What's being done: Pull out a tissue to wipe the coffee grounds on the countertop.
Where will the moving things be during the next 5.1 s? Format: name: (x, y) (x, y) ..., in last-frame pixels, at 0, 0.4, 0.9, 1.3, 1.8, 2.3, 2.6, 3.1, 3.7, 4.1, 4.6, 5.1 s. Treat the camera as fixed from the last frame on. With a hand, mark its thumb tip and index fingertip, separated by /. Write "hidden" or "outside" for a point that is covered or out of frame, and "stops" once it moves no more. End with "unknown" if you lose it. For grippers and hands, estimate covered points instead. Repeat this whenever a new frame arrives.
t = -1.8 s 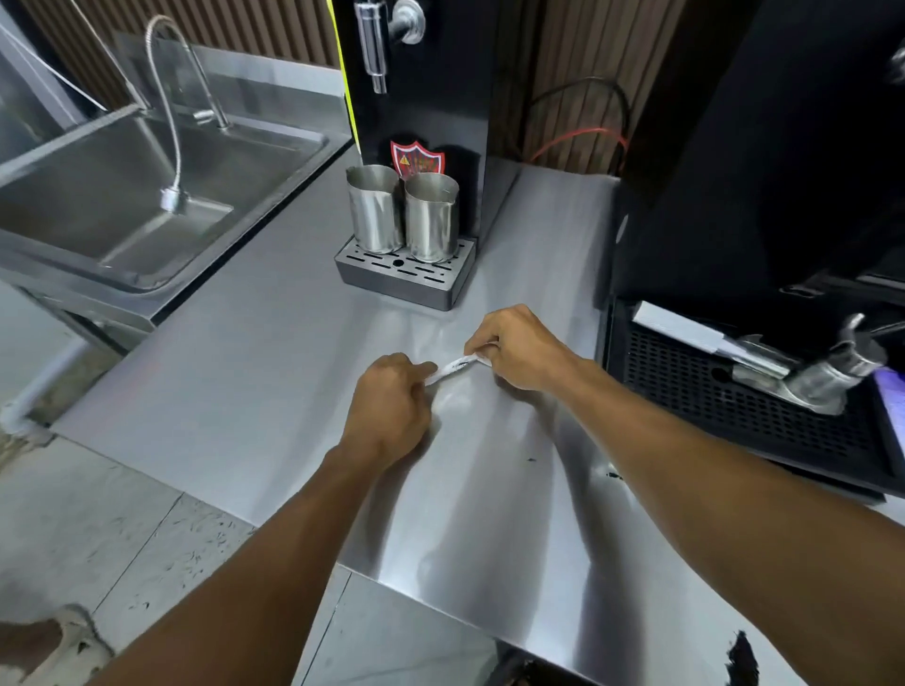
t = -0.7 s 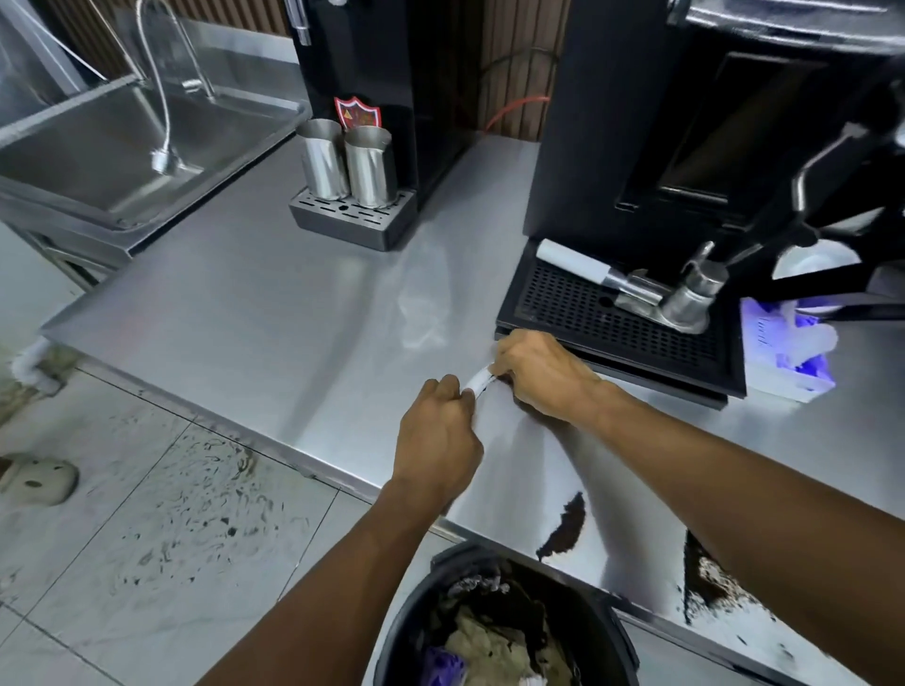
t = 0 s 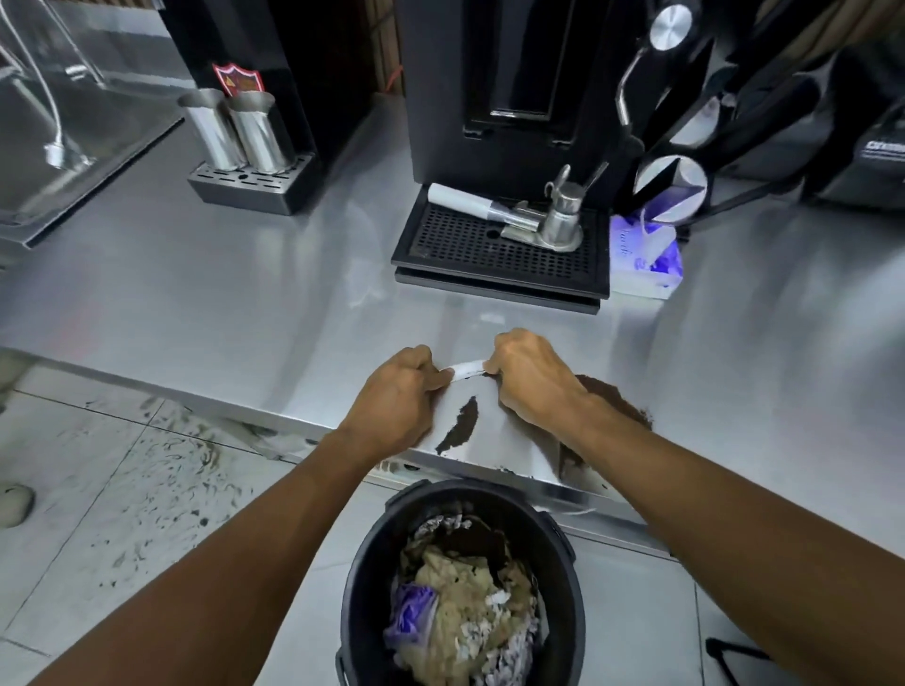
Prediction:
folded white tissue: (468, 369) (464, 414) (474, 457) (471, 398) (499, 338) (608, 370) (640, 398) (623, 417) (580, 430) (560, 449) (542, 463) (518, 492)
left hand: (433, 385)/(450, 376) (425, 432)/(444, 429) (421, 471)/(453, 458) (429, 423)/(453, 410) (488, 369)/(490, 366) (561, 388)/(588, 375) (579, 383)/(611, 390) (588, 395)/(599, 405) (541, 407)/(562, 415) (522, 434)/(541, 437) (499, 450)/(523, 453) (466, 474)/(497, 472)
right hand: (501, 370)/(491, 374) (507, 428)/(491, 427) (502, 473)/(498, 462) (501, 394)/(492, 397) (537, 333)/(532, 342) (647, 377)/(634, 383) (690, 431)/(672, 423) (644, 468)/(644, 462) (603, 470)/(604, 454) (595, 490)/(587, 477) (587, 504)/(575, 495) (575, 537)/(554, 510)

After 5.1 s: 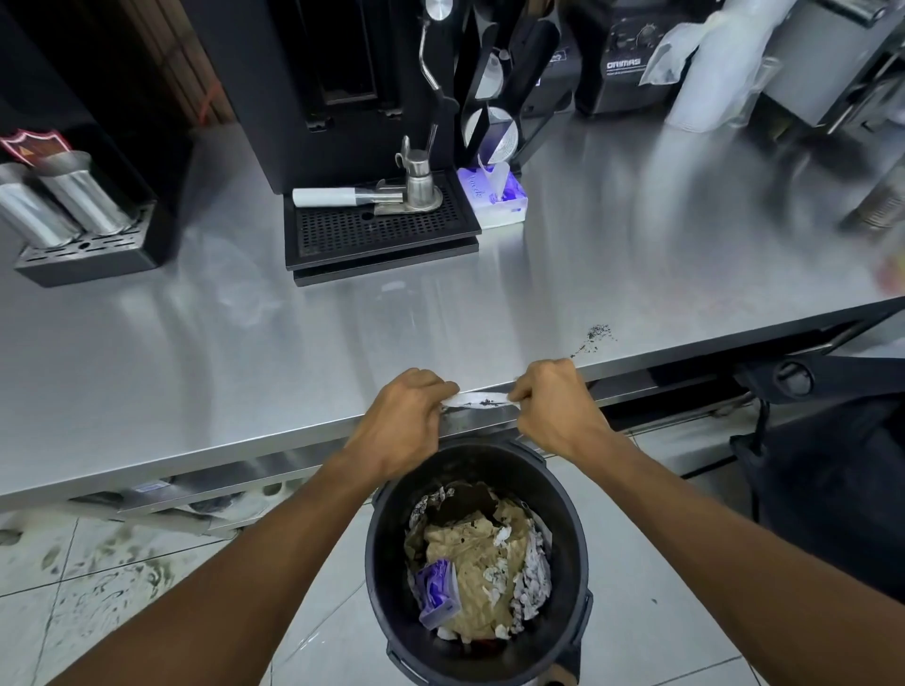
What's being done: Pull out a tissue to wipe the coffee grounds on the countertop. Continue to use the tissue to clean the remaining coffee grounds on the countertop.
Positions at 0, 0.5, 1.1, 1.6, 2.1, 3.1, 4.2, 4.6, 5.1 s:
folded white tissue: (478, 400) (480, 416) (471, 427) (468, 421) (454, 396) (623, 310) (523, 376) (529, 371) (601, 346)
left hand: (432, 405)/(456, 393) (424, 435)/(436, 435) (436, 430)/(443, 433) (457, 426)/(473, 413) (452, 400)/(466, 381) (595, 308)/(611, 312) (494, 367)/(517, 370) (496, 363)/(519, 363) (579, 337)/(596, 338)
right hand: (533, 413)/(510, 403) (519, 426)/(504, 413) (503, 419)/(494, 419) (469, 424)/(477, 419) (464, 400)/(460, 372) (644, 309)/(635, 321) (550, 383)/(541, 388) (553, 380)/(542, 377) (618, 362)/(612, 352)

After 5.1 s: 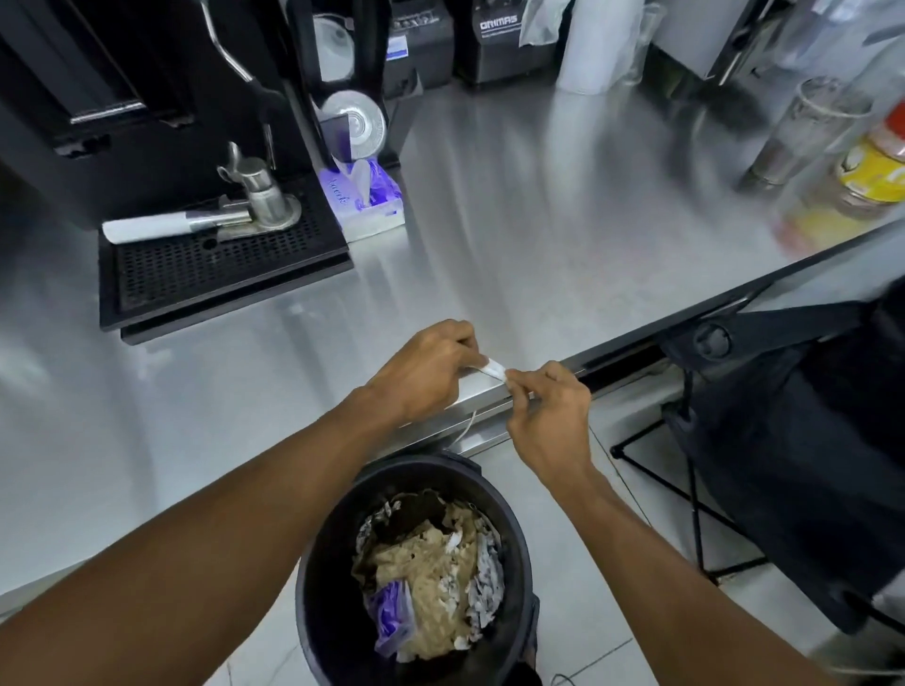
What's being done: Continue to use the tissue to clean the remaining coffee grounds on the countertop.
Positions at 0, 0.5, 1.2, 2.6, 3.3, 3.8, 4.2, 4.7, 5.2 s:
folded white tissue: (493, 369) (397, 415) (429, 370) (339, 362) (406, 378) (584, 270) (560, 297) (472, 369) (365, 440)
left hand: (467, 363)/(487, 360) (360, 417)/(387, 409) (397, 369)/(415, 360) (312, 377)/(326, 372) (362, 395)/(388, 382) (539, 269)/(570, 264) (529, 291)/(552, 288) (440, 362)/(464, 361) (320, 449)/(349, 446)
right hand: (514, 384)/(507, 373) (421, 427)/(413, 415) (454, 378)/(441, 384) (365, 359)/(350, 358) (441, 376)/(423, 371) (611, 272)/(599, 268) (590, 303)/(577, 300) (502, 378)/(489, 377) (398, 442)/(383, 446)

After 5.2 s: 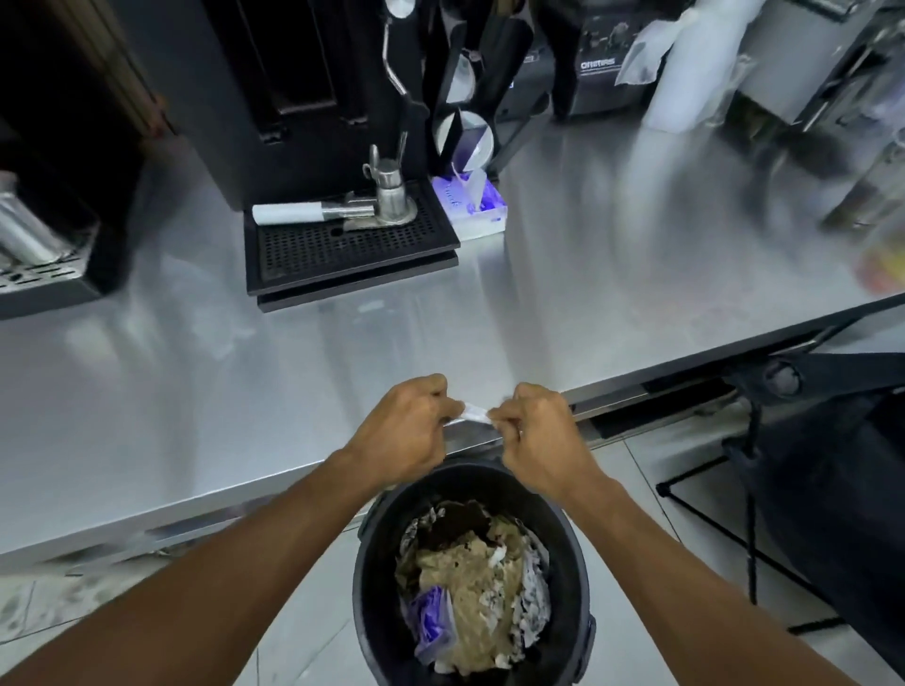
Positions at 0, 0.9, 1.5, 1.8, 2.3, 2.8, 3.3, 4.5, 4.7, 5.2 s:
folded white tissue: (475, 414) (546, 285) (422, 336) (411, 405) (447, 365) (504, 308) (491, 410) (489, 411) (434, 378) (259, 371)
left hand: (438, 415)/(459, 419) (515, 286)/(530, 283) (394, 346)/(406, 340) (374, 426)/(394, 422) (415, 391)/(421, 380) (470, 318)/(490, 315) (450, 437)/(478, 411) (450, 432)/(475, 413) (405, 376)/(408, 372) (235, 377)/(251, 376)
right hand: (505, 420)/(489, 423) (570, 301)/(559, 305) (449, 335)/(434, 339) (441, 399)/(423, 402) (478, 372)/(461, 368) (527, 305)/(513, 307) (524, 409)/(519, 423) (517, 414)/(504, 421) (463, 388)/(449, 391) (291, 372)/(277, 385)

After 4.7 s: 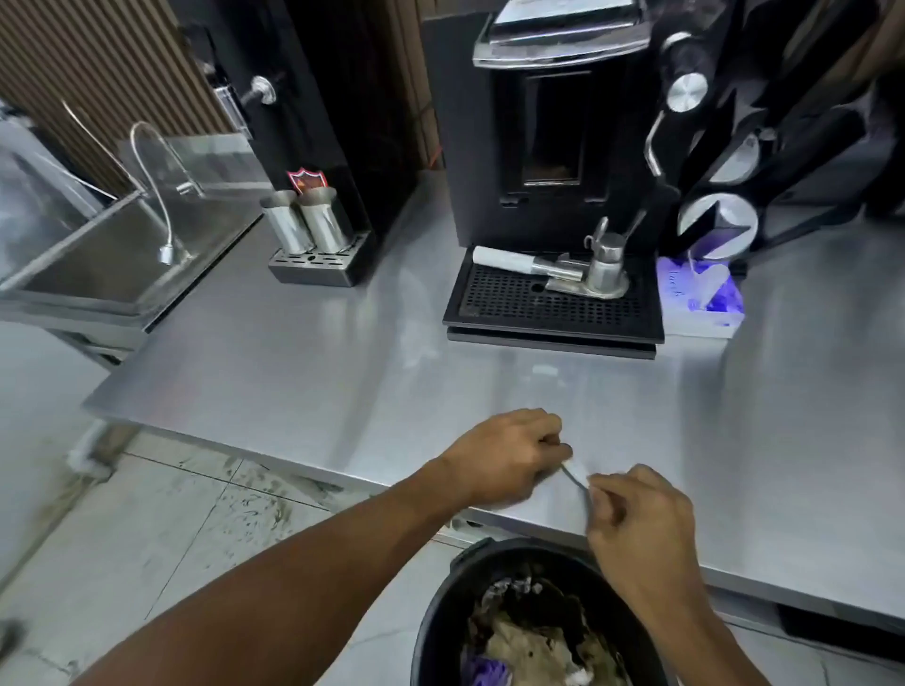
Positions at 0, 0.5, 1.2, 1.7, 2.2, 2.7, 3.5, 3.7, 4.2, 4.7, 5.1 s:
folded white tissue: (574, 477) (424, 392) (429, 295) (445, 342) (467, 402) (532, 487) (541, 417) (543, 402) (547, 367) (576, 450) (578, 540)
left hand: (546, 460)/(550, 456) (406, 389)/(418, 393) (414, 295)/(431, 298) (400, 342)/(407, 352) (442, 409)/(466, 403) (503, 491)/(531, 488) (420, 369)/(427, 380) (438, 375)/(442, 381) (529, 369)/(541, 372) (550, 451)/(575, 450) (545, 534)/(584, 532)
right hand: (603, 503)/(586, 500) (448, 405)/(433, 412) (442, 288)/(438, 288) (417, 315)/(413, 323) (485, 406)/(482, 410) (570, 493)/(550, 501) (447, 361)/(444, 367) (463, 352)/(458, 356) (562, 372)/(550, 372) (611, 458)/(585, 460) (612, 547)/(594, 540)

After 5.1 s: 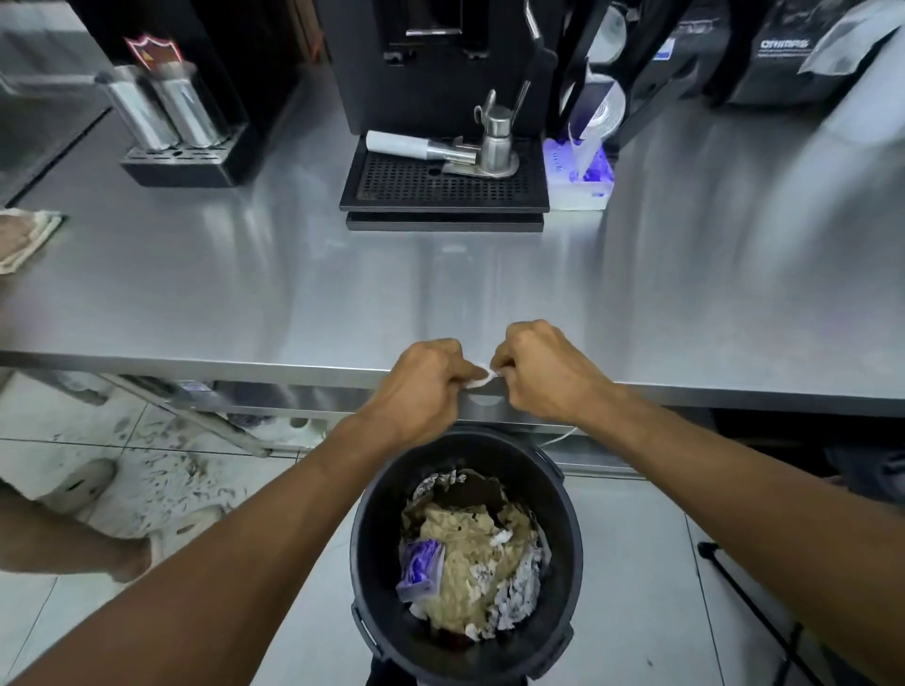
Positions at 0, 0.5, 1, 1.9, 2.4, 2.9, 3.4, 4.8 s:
folded white tissue: (482, 378) (468, 360) (263, 307) (304, 320) (459, 355) (407, 305) (495, 334) (271, 177)
left hand: (454, 376)/(487, 370) (436, 366)/(459, 358) (241, 321)/(253, 301) (287, 336)/(301, 329) (437, 365)/(451, 352) (389, 314)/(403, 302) (464, 335)/(489, 324) (261, 188)/(266, 200)
right hand: (511, 377)/(496, 376) (495, 355)/(478, 361) (271, 289)/(263, 298) (314, 305)/(301, 312) (473, 345)/(460, 349) (420, 289)/(410, 294) (518, 331)/(507, 338) (285, 153)/(275, 158)

